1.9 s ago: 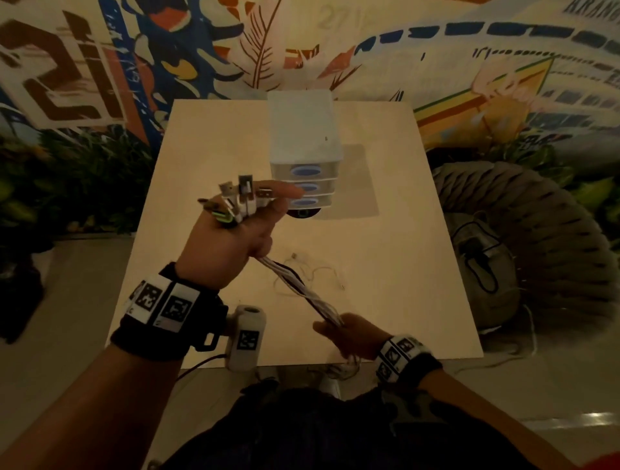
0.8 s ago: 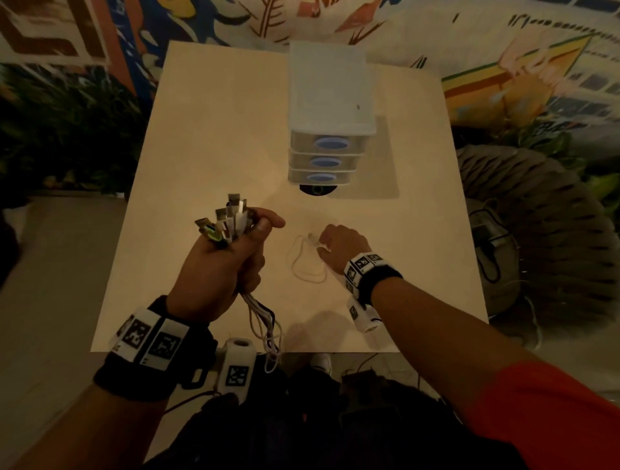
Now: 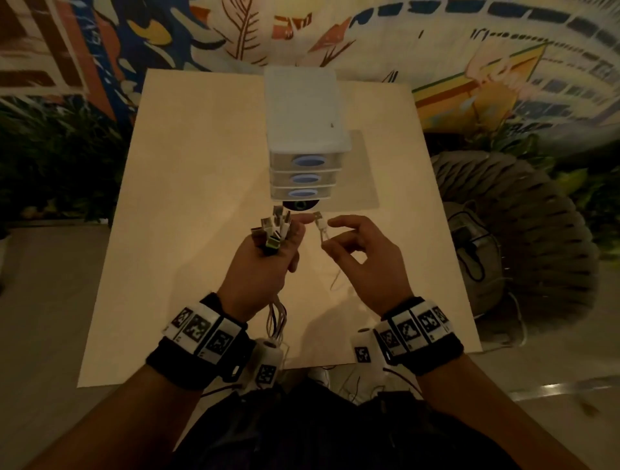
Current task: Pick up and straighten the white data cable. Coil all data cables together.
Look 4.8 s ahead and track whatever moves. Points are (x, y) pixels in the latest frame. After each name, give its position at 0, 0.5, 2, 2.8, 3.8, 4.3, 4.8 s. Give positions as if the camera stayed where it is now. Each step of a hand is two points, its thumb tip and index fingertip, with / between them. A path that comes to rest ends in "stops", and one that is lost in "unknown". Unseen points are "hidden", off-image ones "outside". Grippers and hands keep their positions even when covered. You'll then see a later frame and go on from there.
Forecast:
bundle of black and white data cables: (275, 254) (311, 265) (298, 280) (344, 261) (308, 273) (405, 323) (359, 326)
thin white data cable: (328, 250) (483, 410) (435, 409) hidden hidden hidden hidden
left hand: (296, 222)/(313, 216) (343, 250)/(345, 268) (321, 210)/(300, 233) (413, 256)/(372, 282) (360, 187)/(334, 245) (456, 245)/(466, 293) (363, 232)/(368, 234)
right hand: (327, 244)/(333, 227) (340, 270)/(357, 274) (352, 372)/(365, 396) (315, 318)/(299, 292) (370, 362)/(396, 374) (430, 238)/(404, 96) (313, 221)/(274, 176)

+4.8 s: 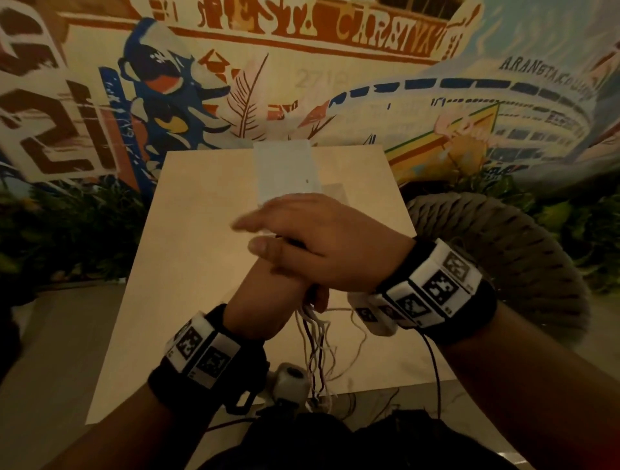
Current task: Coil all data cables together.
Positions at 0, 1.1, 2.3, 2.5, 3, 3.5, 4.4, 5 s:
bundle of black and white data cables: (312, 325) (301, 283) (293, 272) (287, 273) (297, 301) (274, 281) (288, 226) (262, 231)
left hand: (310, 252)/(313, 252) (320, 229)/(324, 248) (262, 273)/(272, 265) (252, 267)/(255, 262) (267, 298)/(270, 295) (270, 287)/(258, 283) (307, 204)/(323, 229) (292, 225)/(275, 234)
right hand: (255, 237)/(235, 212) (304, 322)/(286, 289) (285, 248)/(295, 266) (284, 250)/(283, 265) (246, 297)/(265, 303) (266, 291)/(271, 298) (279, 249)/(280, 258) (304, 253)/(310, 280)

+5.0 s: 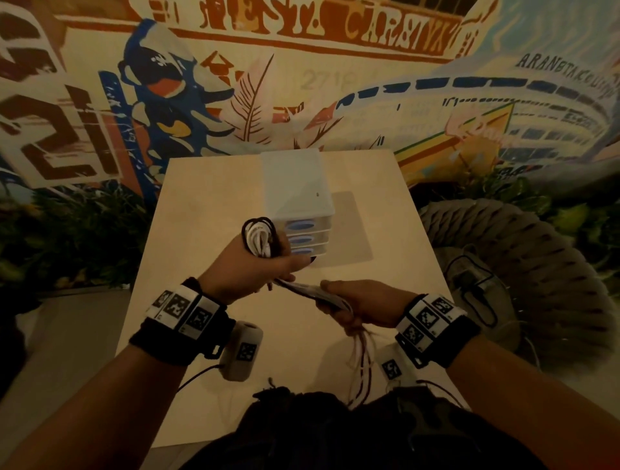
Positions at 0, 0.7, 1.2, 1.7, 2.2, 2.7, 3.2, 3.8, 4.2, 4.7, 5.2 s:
bundle of black and white data cables: (273, 260) (290, 267) (306, 285) (303, 282) (297, 277) (280, 252) (233, 230) (284, 276) (302, 291) (316, 295) (309, 298)
left hand: (305, 254)/(288, 266) (305, 268)/(309, 257) (299, 289)/(296, 285) (302, 298)/(298, 287) (304, 302)/(315, 252) (328, 261)/(345, 238) (269, 207)/(253, 241) (293, 289)/(284, 280) (301, 303)/(297, 300) (309, 317)/(293, 302) (297, 303)/(285, 307)
right hand: (318, 281)/(325, 311) (311, 263)/(322, 286) (307, 259)/(316, 291) (297, 302)/(312, 305) (302, 290)/(322, 299) (276, 285)/(283, 292) (312, 284)/(328, 305) (321, 276)/(323, 304) (318, 273)/(323, 299) (299, 324)/(306, 304) (294, 316)/(305, 324)

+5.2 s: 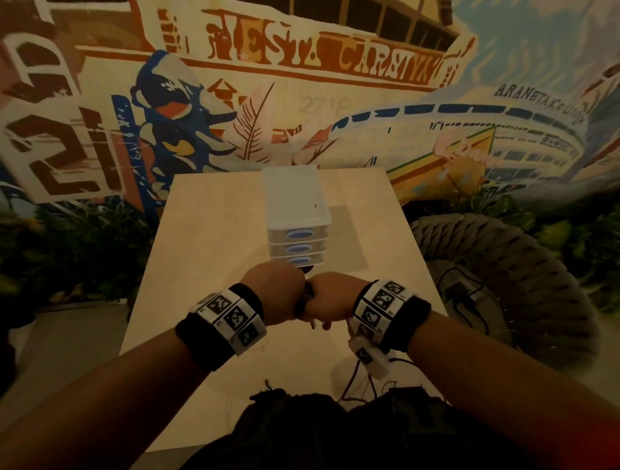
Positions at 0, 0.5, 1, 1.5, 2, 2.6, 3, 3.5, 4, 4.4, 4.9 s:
bundle of black and white data cables: (308, 297) (318, 257) (291, 245) (282, 260) (302, 294) (316, 314) (308, 303) (314, 260) (286, 246) (296, 276) (303, 296)
left hand: (297, 302)/(286, 305) (311, 280)/(312, 239) (314, 238)/(321, 248) (311, 275)/(310, 267) (300, 297)/(306, 290) (298, 307)/(295, 305) (300, 309)/(288, 313) (319, 291)/(314, 265) (309, 248)/(308, 255) (313, 293)/(302, 286) (304, 308)/(304, 293)
right hand: (295, 312)/(305, 321) (319, 279)/(319, 284) (283, 295)/(283, 281) (299, 285)/(301, 312) (312, 288)/(304, 305) (293, 311)/(299, 317) (297, 322)/(305, 323) (306, 288)/(311, 297) (297, 309)/(292, 308) (314, 295)/(316, 318) (314, 246)/(307, 314)

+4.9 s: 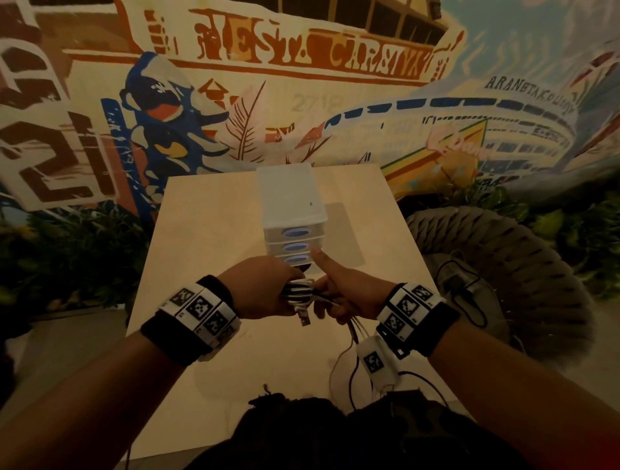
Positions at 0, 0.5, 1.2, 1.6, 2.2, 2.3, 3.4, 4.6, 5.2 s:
bundle of black and white data cables: (301, 295) (311, 304) (308, 278) (301, 262) (267, 246) (279, 262) (308, 300) (263, 246) (305, 301)
left hand: (302, 306)/(303, 292) (302, 314)/(290, 307) (309, 302)/(321, 240) (339, 277)/(352, 252) (293, 255)/(297, 252) (296, 271)/(304, 261) (302, 307)/(291, 311) (292, 247)/(289, 247) (307, 304)/(304, 290)
right hand: (310, 244)/(306, 312) (291, 324)/(301, 325) (317, 303)/(323, 310) (300, 296)/(291, 288) (309, 283)/(316, 303) (313, 283)/(317, 304) (301, 327)/(305, 323) (297, 302)/(301, 318) (323, 238)/(308, 314)

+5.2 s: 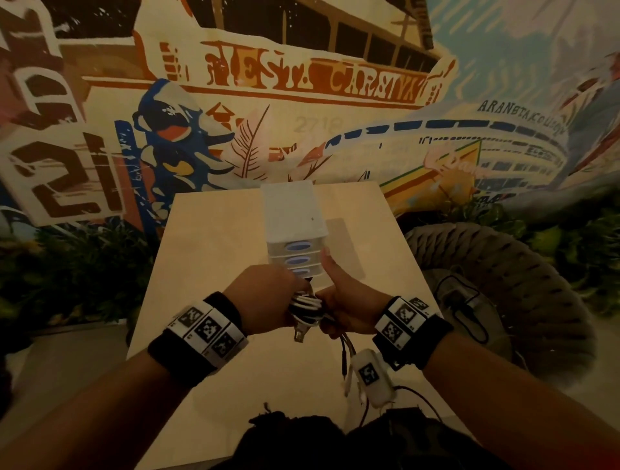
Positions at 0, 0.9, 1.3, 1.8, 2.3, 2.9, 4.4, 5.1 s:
bundle of black and white data cables: (307, 310) (310, 308) (304, 275) (293, 273) (300, 289) (308, 309) (300, 277) (292, 275)
left hand: (308, 313)/(306, 300) (317, 323)/(319, 284) (326, 305)/(328, 258) (325, 281)/(324, 272) (317, 301)/(308, 295) (310, 314)/(305, 297) (319, 257)/(338, 234) (318, 270)/(321, 277)
right hand: (324, 250)/(310, 322) (307, 326)/(308, 330) (306, 308)/(289, 296) (291, 324)/(291, 321) (302, 312)/(294, 329) (315, 288)/(309, 314) (307, 314)/(289, 292) (298, 321)/(291, 330)

